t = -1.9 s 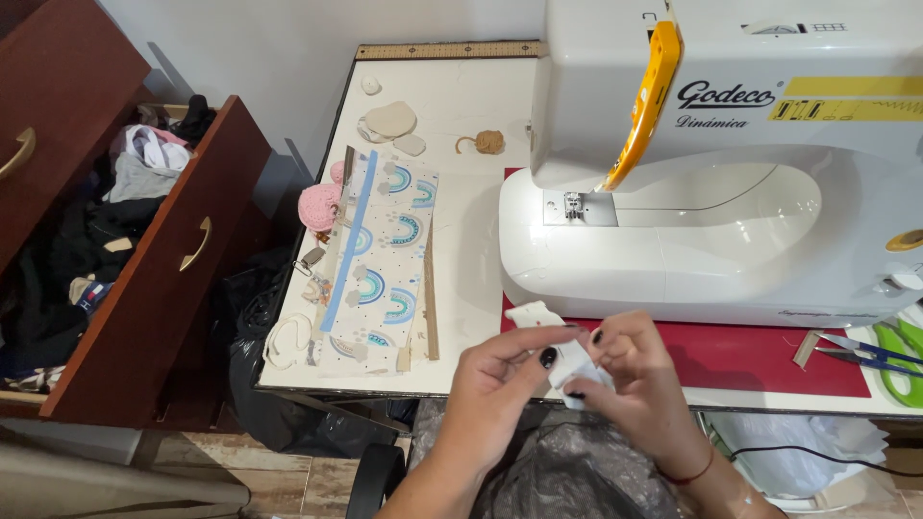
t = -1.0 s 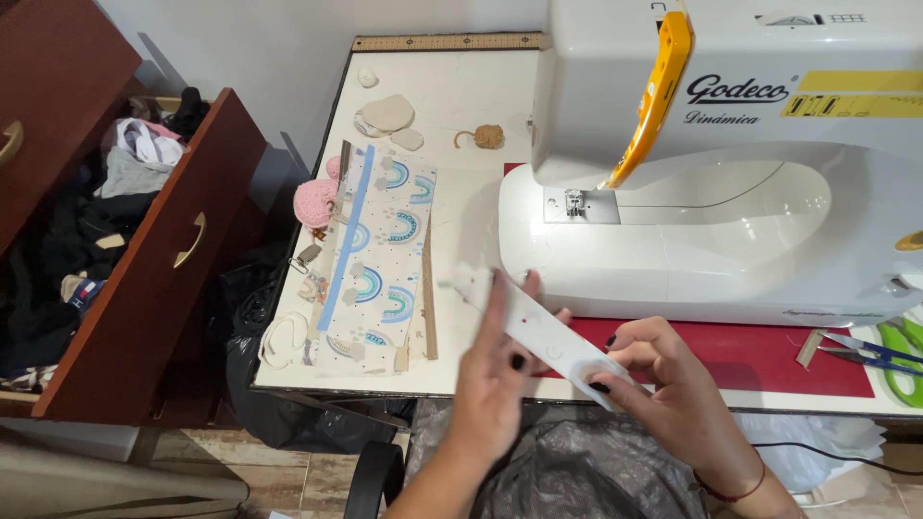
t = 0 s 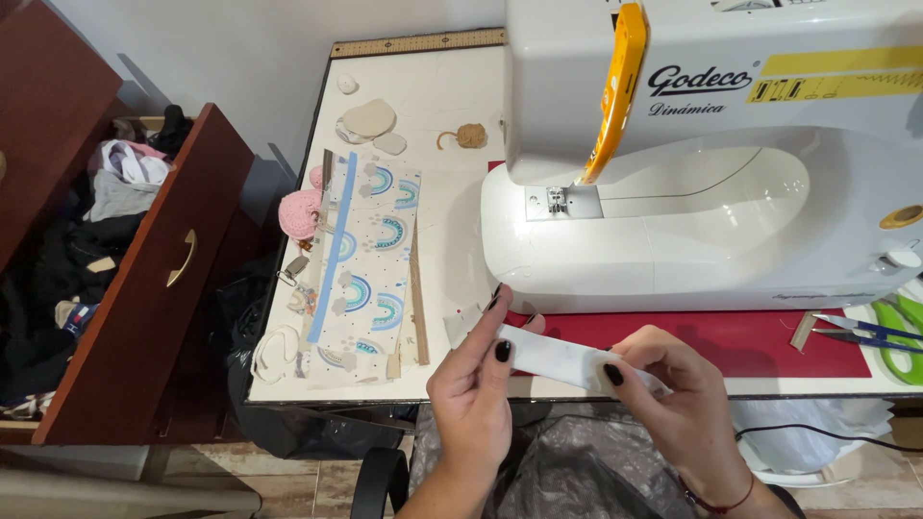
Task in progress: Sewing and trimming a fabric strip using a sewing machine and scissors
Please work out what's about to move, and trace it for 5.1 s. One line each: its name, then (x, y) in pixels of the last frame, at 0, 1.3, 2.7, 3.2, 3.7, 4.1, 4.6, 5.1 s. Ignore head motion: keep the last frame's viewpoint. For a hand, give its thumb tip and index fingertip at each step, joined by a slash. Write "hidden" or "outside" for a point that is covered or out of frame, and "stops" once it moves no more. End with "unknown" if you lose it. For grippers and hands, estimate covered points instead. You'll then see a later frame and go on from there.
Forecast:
left hand: (504, 348)/(499, 298) (529, 344)/(539, 309) (547, 347)/(533, 299) (556, 346)/(536, 299) (549, 350)/(533, 306) (556, 362)/(540, 313) (554, 358)/(540, 320) (549, 358)/(538, 317)
right hand: (612, 365)/(621, 383) (594, 398)/(556, 399) unknown

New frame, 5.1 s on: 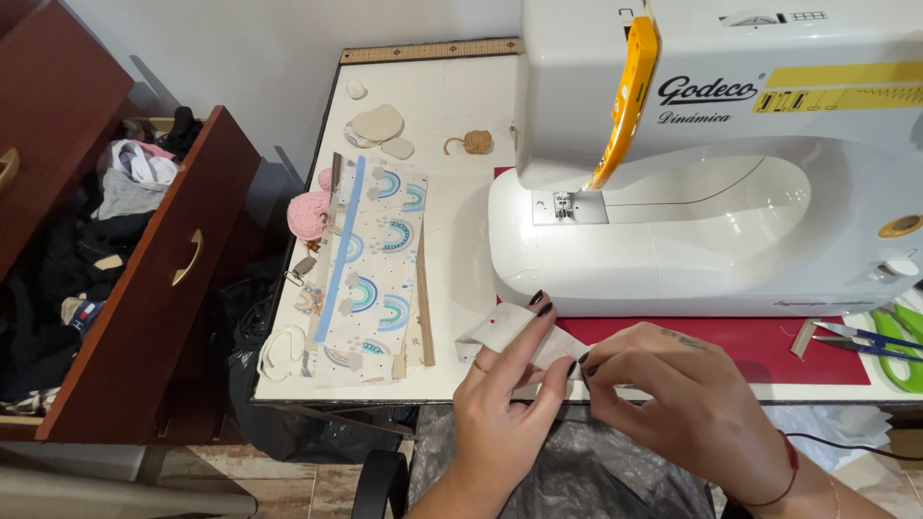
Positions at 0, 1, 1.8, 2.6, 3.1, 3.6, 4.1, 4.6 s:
white fabric strip: (557, 349) (551, 344) (553, 349) (562, 357) (566, 368) (576, 369) (552, 350) (558, 347)
left hand: (560, 359)/(550, 318) (551, 360)/(547, 315) (554, 371)/(545, 320) (541, 355)/(552, 312) (554, 363)/(568, 327) (563, 367)/(585, 337) (503, 344)/(503, 301) (555, 370)/(551, 323)
right hand: (586, 379)/(602, 385) (576, 365)/(589, 381) (585, 360)/(589, 363) (578, 380)/(598, 389) (583, 386)/(604, 395) (581, 387)/(599, 393) (601, 368)/(619, 350) (607, 357)/(628, 347)

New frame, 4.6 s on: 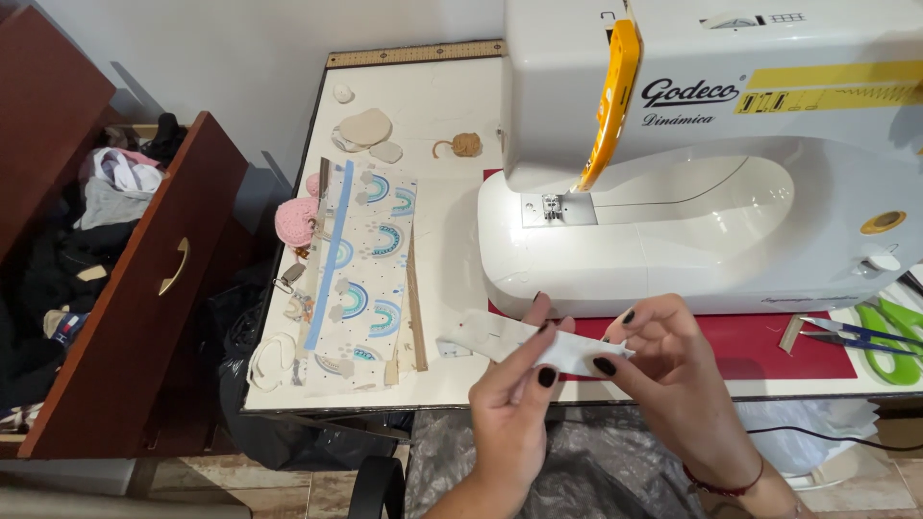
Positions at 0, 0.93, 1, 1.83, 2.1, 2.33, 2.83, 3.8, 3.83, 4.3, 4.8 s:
left hand: (548, 371)/(543, 324) (594, 364)/(596, 328) (593, 365)/(599, 331) (601, 375)/(597, 327) (598, 368)/(587, 320) (598, 369)/(586, 318) (616, 377)/(604, 330) (600, 365)/(590, 315) stops
right hand: (600, 357)/(620, 346) (625, 361)/(649, 325) (629, 362)/(653, 325) (631, 353)/(657, 329) (668, 354)/(669, 327) (634, 378)/(668, 357) (644, 358)/(632, 349) (851, 281)/(831, 271) outside/(905, 241) unknown

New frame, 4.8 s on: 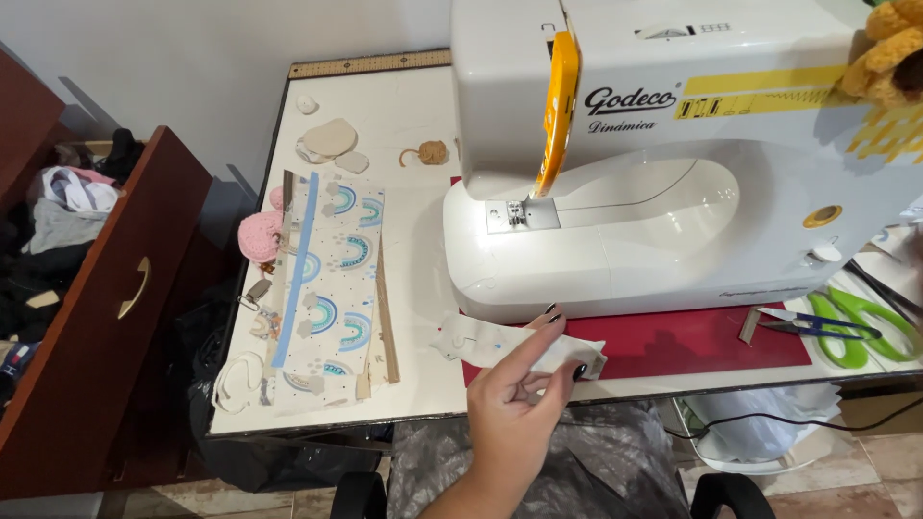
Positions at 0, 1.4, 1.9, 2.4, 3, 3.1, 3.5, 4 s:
white fabric strip: (516, 346) (512, 356) (516, 358) (528, 350) (545, 355) (545, 354) (568, 369) (556, 358)
left hand: (570, 367)/(558, 324) (550, 357)/(555, 332) (559, 359)/(559, 335) (553, 360)/(543, 310) (553, 361)/(542, 314) (553, 361)/(545, 317) (555, 362)/(558, 334) (558, 360)/(563, 342)
right hand: (813, 365)/(813, 336) (575, 363)/(577, 371) (584, 348)/(583, 349) (584, 368)/(591, 374) (594, 376)/(608, 375) (597, 376)/(608, 373) (592, 376)/(604, 379) (585, 383)/(600, 383)

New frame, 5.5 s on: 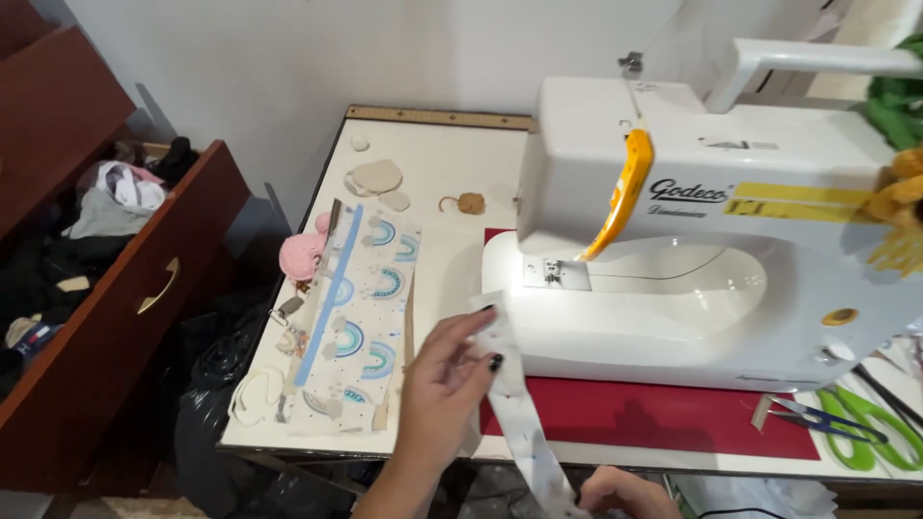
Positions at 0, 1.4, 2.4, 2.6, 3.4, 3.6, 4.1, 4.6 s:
white fabric strip: (518, 411) (452, 419) (486, 426) (482, 424) (524, 426) (512, 410) (516, 397) (522, 388)
left hand: (495, 366)/(492, 313) (437, 412)/(446, 385) (472, 411)/(496, 380) (469, 409)/(487, 381) (503, 420)/(529, 385) (510, 368)/(537, 337) (519, 328)/(528, 304) (513, 323)/(525, 284)
right hand: (580, 508)/(591, 514) (623, 306)/(622, 304) (606, 282)/(584, 291) (616, 277)/(603, 293) (589, 233)/(586, 230) (603, 250)/(593, 241) (581, 260)/(595, 267) (547, 334)/(533, 313)

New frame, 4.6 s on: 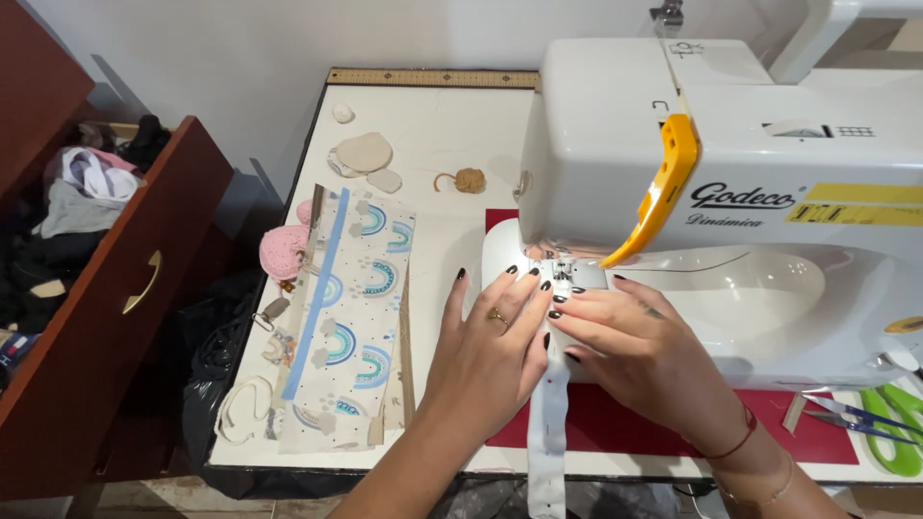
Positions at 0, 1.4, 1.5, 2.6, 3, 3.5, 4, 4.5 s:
white fabric strip: (548, 411) (557, 391) (557, 390) (567, 387) (569, 395) (568, 391) (566, 380) (565, 379)
left hand: (536, 336)/(548, 291) (554, 329)/(562, 291) (553, 327)/(561, 289) (560, 349)/(543, 305) (537, 333)/(547, 316) (575, 357)/(569, 317) (567, 379)/(573, 311) (561, 391)/(576, 312)
right hand: (574, 347)/(558, 327) (653, 197)/(619, 243) (655, 199)/(616, 240) (641, 338)/(630, 308) (583, 414)/(570, 406) (571, 438)/(570, 439) (579, 430)/(566, 432) (576, 431)/(562, 432)

